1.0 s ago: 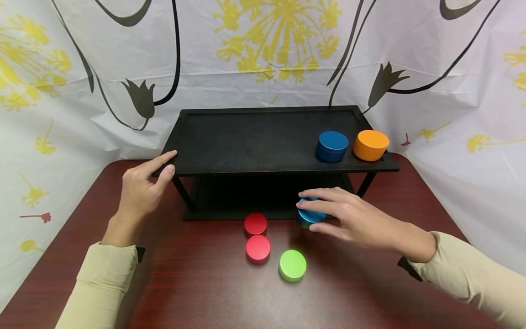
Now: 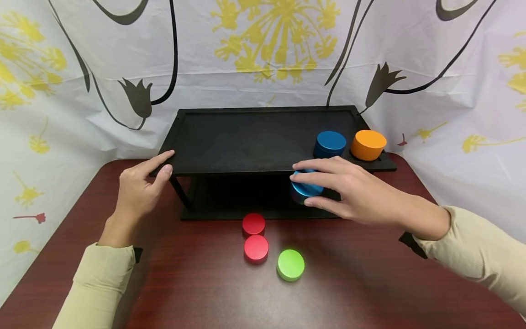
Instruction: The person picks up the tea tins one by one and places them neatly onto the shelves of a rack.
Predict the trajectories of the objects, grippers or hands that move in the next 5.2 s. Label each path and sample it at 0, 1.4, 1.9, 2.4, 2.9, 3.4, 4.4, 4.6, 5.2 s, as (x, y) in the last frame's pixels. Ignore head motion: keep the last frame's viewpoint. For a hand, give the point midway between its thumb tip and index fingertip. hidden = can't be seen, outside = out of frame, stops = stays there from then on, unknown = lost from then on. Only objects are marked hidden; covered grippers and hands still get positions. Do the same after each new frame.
light blue round tin: (307, 187) (299, 151) (298, 149) (299, 149) (299, 149) (296, 148) stops
right hand: (305, 193) (297, 150) (295, 148) (296, 148) (296, 147) (293, 147) (303, 169) (306, 187) (306, 223)

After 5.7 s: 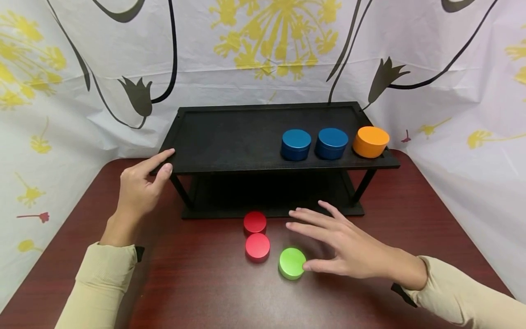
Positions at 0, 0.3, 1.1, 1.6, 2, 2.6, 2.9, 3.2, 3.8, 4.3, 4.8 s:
lime green round tin: (293, 263) (293, 263) (293, 263) (293, 263) (292, 263) (292, 264) (292, 263) (292, 261) (290, 255) (286, 247) (282, 238)
right hand: (300, 246) (297, 254) (293, 264) (290, 269) (289, 272) (289, 272) (289, 270) (289, 267) (287, 261) (283, 254) (279, 247)

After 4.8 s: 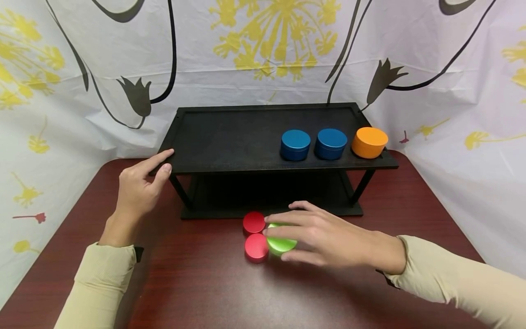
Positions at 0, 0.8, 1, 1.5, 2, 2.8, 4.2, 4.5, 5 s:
lime green round tin: (282, 239) (274, 225) (272, 218) (269, 207) (265, 193) (263, 166) hidden hidden (253, 148)
right hand: (278, 247) (271, 235) (269, 229) (265, 215) (260, 201) (259, 169) unknown

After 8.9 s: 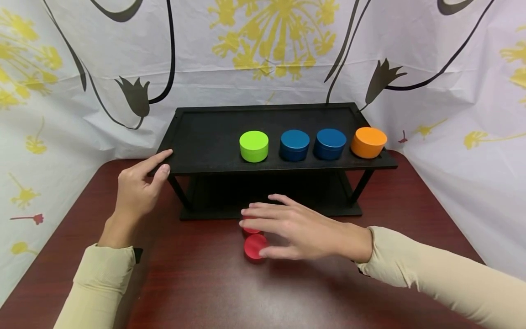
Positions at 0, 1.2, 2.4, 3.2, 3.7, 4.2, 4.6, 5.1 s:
red round tin: (256, 249) (256, 249) (256, 249) (253, 254) (253, 254) (251, 252) (248, 250) (245, 247)
right hand: (255, 239) (255, 252) (255, 256) (253, 260) (253, 260) (251, 259) (249, 258) (246, 256)

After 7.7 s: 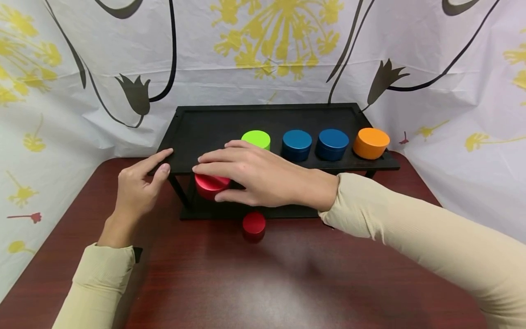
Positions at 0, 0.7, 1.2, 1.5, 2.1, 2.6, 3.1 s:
red round tin: (212, 182) (216, 158) (216, 148) stops
right hand: (211, 185) (214, 160) (215, 150) (215, 149) (216, 149) (216, 149) (223, 156)

